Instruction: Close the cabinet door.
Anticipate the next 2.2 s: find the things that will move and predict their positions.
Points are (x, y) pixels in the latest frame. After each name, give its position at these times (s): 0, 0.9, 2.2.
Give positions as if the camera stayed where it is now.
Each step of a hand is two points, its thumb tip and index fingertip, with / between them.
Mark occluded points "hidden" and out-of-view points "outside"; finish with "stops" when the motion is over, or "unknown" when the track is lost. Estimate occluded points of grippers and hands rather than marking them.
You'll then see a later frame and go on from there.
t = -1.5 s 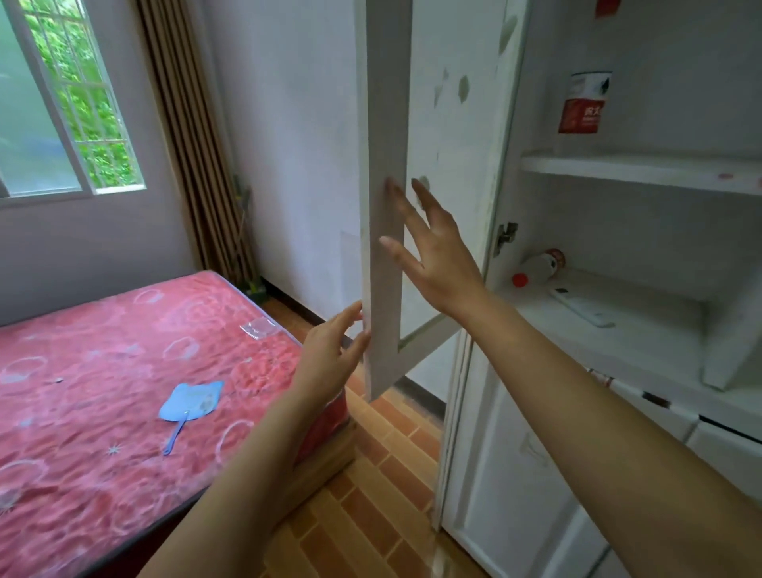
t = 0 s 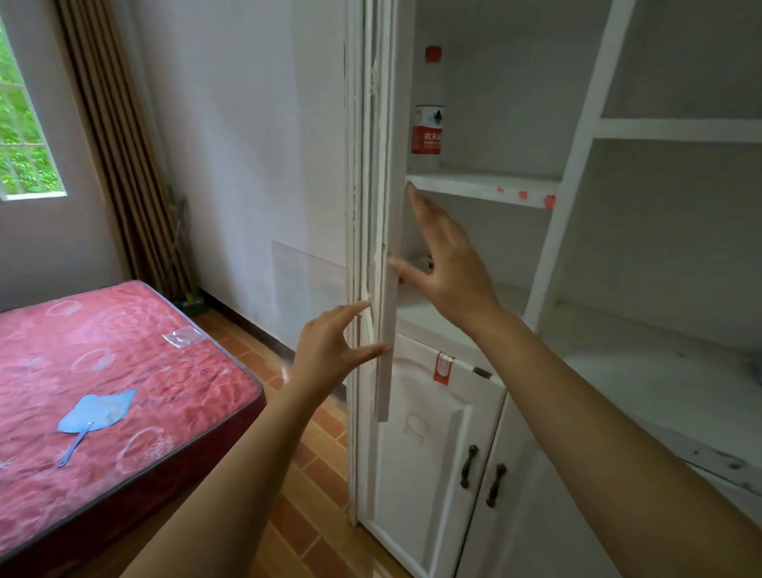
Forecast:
white cabinet door with glass panel: (388, 191) (450, 196) (450, 209)
left hand: (392, 345)/(372, 299) (518, 322)/(480, 253) (545, 296)/(508, 247)
right hand: (388, 255)/(414, 183) (550, 331)/(560, 300) (539, 370)/(550, 369)

